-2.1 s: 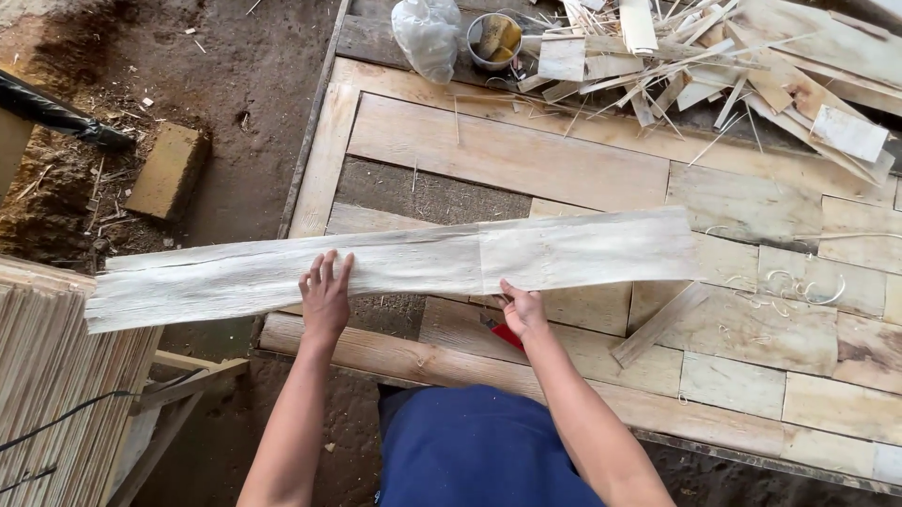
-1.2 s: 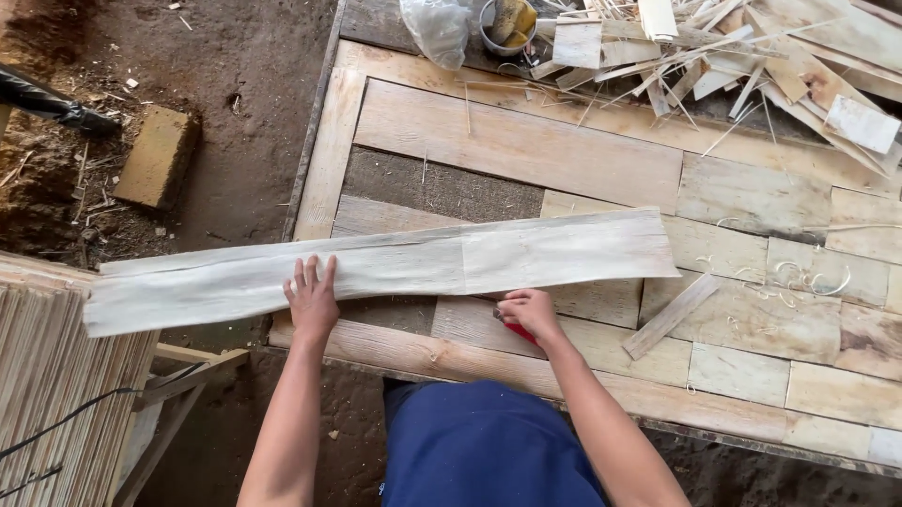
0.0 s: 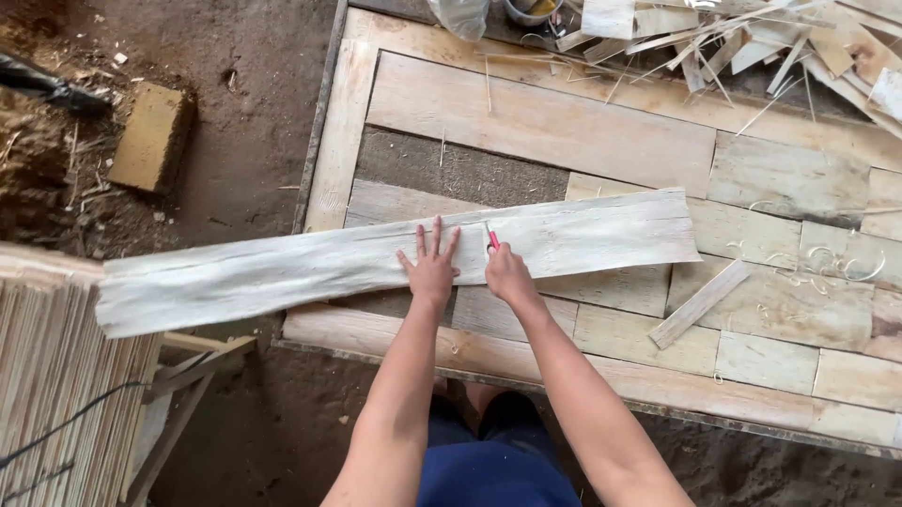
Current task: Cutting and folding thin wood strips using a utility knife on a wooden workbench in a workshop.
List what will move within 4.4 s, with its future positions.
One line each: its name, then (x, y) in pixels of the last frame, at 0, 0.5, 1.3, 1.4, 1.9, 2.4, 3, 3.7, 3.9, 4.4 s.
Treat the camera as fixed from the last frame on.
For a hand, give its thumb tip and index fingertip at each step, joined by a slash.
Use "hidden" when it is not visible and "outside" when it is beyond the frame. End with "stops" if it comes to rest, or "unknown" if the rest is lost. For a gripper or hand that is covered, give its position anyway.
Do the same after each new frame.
red utility knife: (493, 242) (485, 241) (485, 236) (486, 235) (486, 248) (488, 261) (489, 282) (499, 306) (499, 268) (487, 230)
right hand: (493, 248)/(496, 258) (486, 252)/(490, 257) (486, 246)/(492, 253) (485, 243)/(492, 253) (484, 256)/(491, 266) (489, 272)/(495, 281) (486, 292)/(494, 300) (485, 312)/(494, 324) (489, 272)/(496, 285) (484, 236)/(491, 246)

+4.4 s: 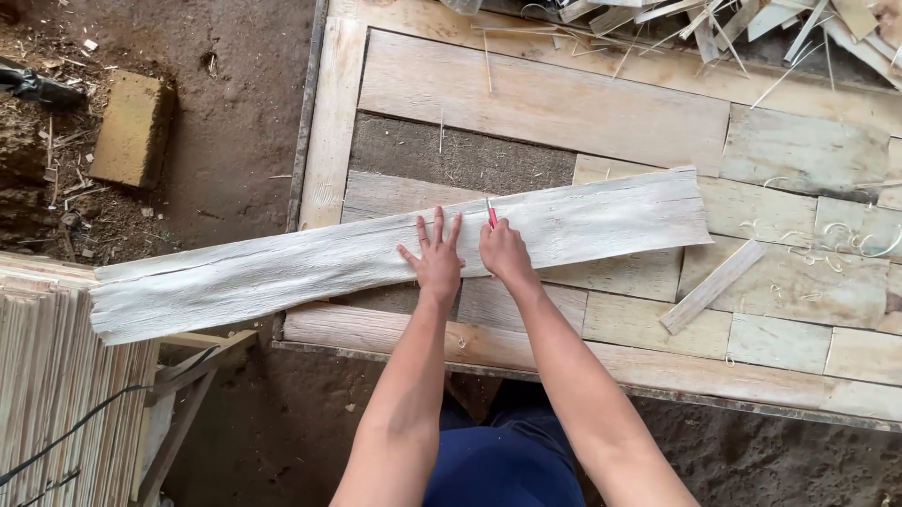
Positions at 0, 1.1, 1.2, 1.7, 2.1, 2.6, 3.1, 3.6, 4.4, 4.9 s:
long pale wood veneer strip: (400, 249) (398, 250) (398, 248) (398, 249) (395, 249) (394, 248) (396, 252) (410, 251) (404, 285) (413, 292)
red utility knife: (492, 218) (491, 228) (491, 229) (495, 248) (499, 288) (501, 310) (560, 319) (590, 360) stops
left hand: (462, 263)/(458, 215) (461, 263)/(459, 215) (461, 263)/(459, 215) (461, 263)/(459, 215) (462, 262)/(459, 215) (461, 262)/(459, 214) (466, 265)/(452, 200) (465, 221)/(443, 209) (448, 239)/(444, 225) (465, 251)/(473, 248)
right hand: (488, 224)/(496, 233) (482, 232)/(491, 243) (480, 235)/(489, 245) (488, 253)/(497, 263) (490, 290)/(500, 300) (486, 312)/(494, 317) (547, 324)/(559, 312) (537, 264)/(537, 272) (539, 292)/(533, 287) (552, 311)/(561, 293)

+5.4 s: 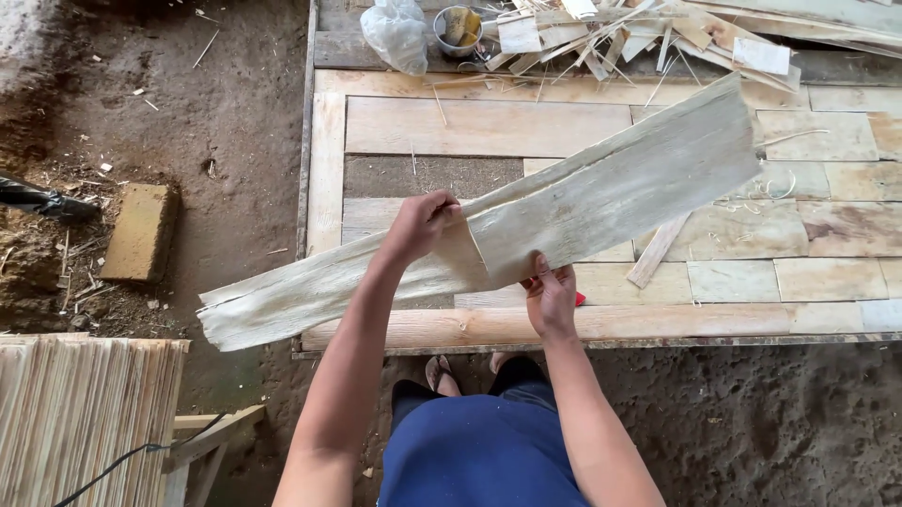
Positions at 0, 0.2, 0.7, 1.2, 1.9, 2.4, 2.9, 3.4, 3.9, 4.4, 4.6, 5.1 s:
long pale wood veneer strip: (416, 259) (419, 258) (413, 244) (396, 238) stops
red utility knife: (579, 299) (579, 299) (579, 299) (542, 285) (476, 206) (471, 205) (473, 217) (478, 226) (482, 233) (480, 215) stops
left hand: (456, 210)/(459, 212) (457, 205)/(460, 203) (467, 270)/(460, 214) (452, 266)/(448, 239) (460, 232)/(447, 199) (459, 233)/(448, 198) (458, 233)/(453, 198) stops
right hand: (541, 254)/(547, 240) (536, 253)/(542, 242) (531, 225)/(535, 221) (540, 303)/(547, 284) (476, 222)/(484, 229) (469, 223)/(480, 232) (473, 235)/(485, 242) (478, 241)/(490, 249) (483, 249)/(495, 254) (477, 229)/(487, 236) stops

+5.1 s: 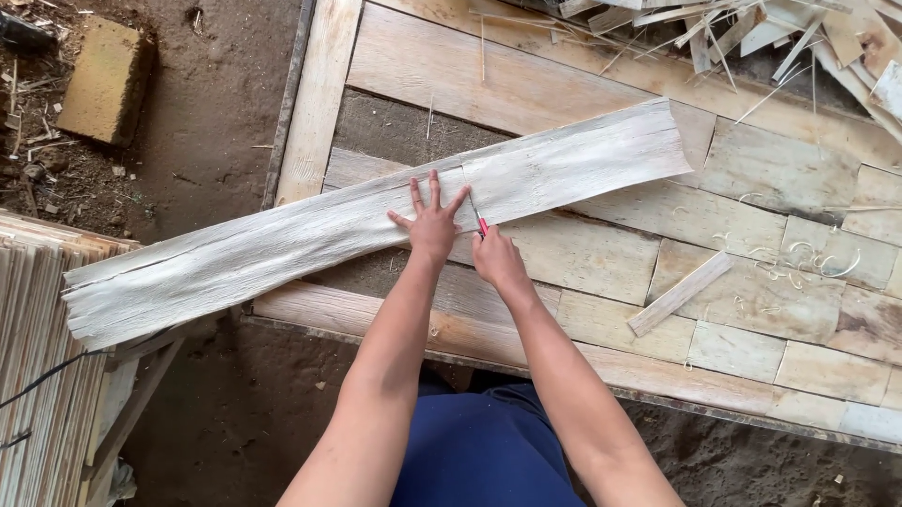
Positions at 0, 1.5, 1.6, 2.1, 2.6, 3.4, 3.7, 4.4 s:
red utility knife: (482, 227) (484, 239) (484, 240) (486, 240) (482, 242) (485, 242) (485, 243) (514, 261)
right hand: (475, 236)/(486, 242) (475, 251)/(487, 257) (477, 250)/(490, 254) (480, 247)/(489, 256) (478, 251)/(489, 256) (479, 254)/(490, 258) (479, 253)/(489, 258) (501, 252)/(501, 264)

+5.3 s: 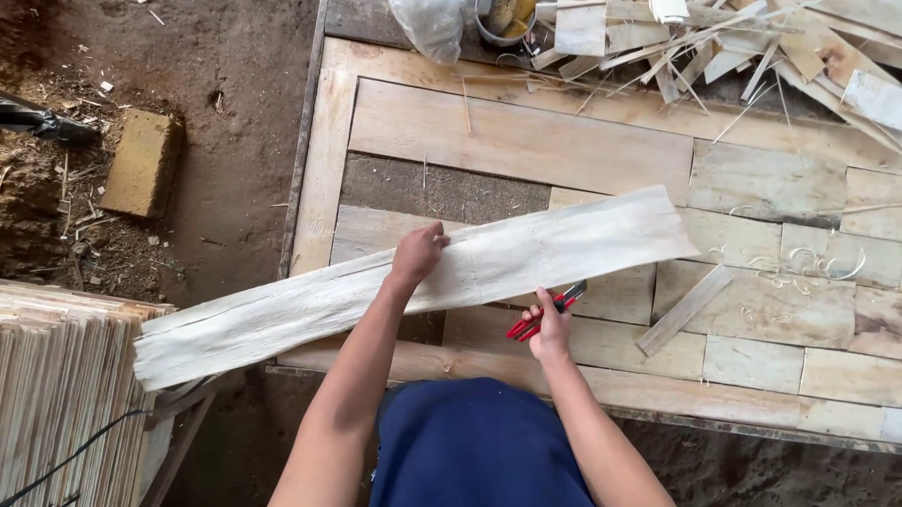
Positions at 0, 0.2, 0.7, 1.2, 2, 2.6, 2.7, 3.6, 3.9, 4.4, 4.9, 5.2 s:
long pale wood veneer strip: (409, 279) (381, 288) (383, 293) (378, 293) (377, 295) (373, 292) (376, 293) (374, 292) (374, 294) (371, 294) (377, 296) (383, 294)
red utility knife: (547, 311) (545, 341) (473, 286) (455, 260) (454, 258) (458, 274) (458, 270) (454, 258) (451, 258) (456, 271) (477, 278) (531, 326)
left hand: (449, 240)/(443, 237) (438, 255)/(431, 249) (429, 279)/(443, 254) (427, 280)/(441, 254) (430, 281)/(443, 251) (429, 281)/(443, 248) (430, 281)/(444, 252) (431, 281)/(445, 251) (430, 283)/(445, 252) (432, 278)/(445, 250) (437, 280)/(437, 248) (442, 271)/(442, 253)
right hand: (537, 288)/(544, 293) (543, 312)/(540, 326) (462, 280)/(469, 291) (447, 267)/(462, 274) (453, 268)/(462, 272) (454, 275)/(464, 280) (452, 275)/(465, 279) (447, 268)/(461, 270) (449, 268)/(460, 269) (453, 279)/(464, 281) (472, 270)/(469, 281) (520, 339)/(526, 328)

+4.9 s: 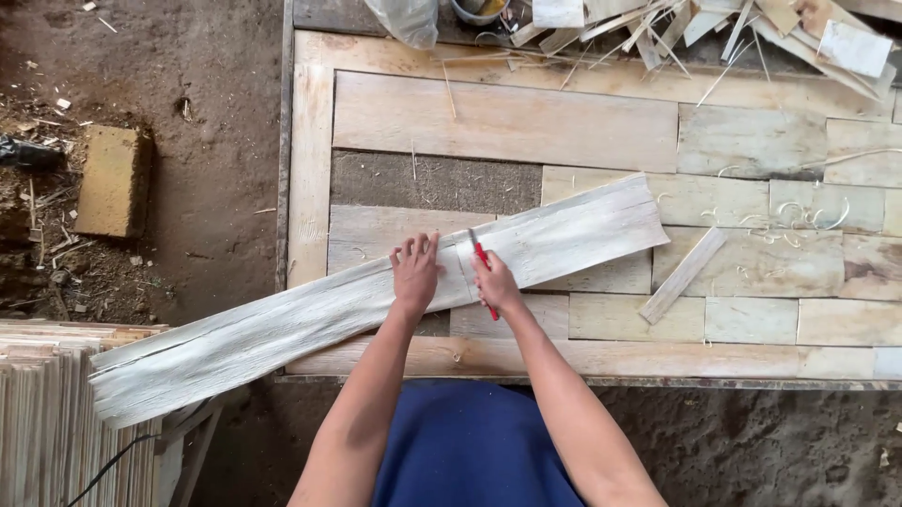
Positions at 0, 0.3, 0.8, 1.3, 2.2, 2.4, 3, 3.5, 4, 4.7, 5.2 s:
long pale wood veneer strip: (381, 292) (385, 290) (402, 281) (385, 273) (398, 237) (397, 237) (401, 242) (391, 247) (341, 234) (330, 254) (330, 254)
red utility knife: (482, 263) (541, 304) (551, 323) stops
shorter pale wood veneer piece: hidden hidden hidden hidden hidden hidden hidden hidden (620, 173) (649, 107) (653, 129)
left hand: (439, 269)/(435, 237) (442, 260)/(441, 241) (462, 227)/(458, 228) (471, 221)/(462, 234) (466, 239)/(482, 216) (471, 235)/(485, 218) (476, 241)/(502, 222) (476, 248)/(505, 223) (462, 253)/(501, 220) (510, 201)/(509, 194) (504, 220)/(505, 215)
right hand: (474, 255)/(472, 267) (529, 319)/(534, 307) (578, 247)/(553, 246) (612, 224)/(587, 212) (545, 233)/(551, 235) (523, 234)/(534, 241) (538, 239)/(546, 250) (534, 236)/(531, 234) (561, 236)/(565, 222) (550, 252)/(559, 226) (551, 245)/(562, 222)

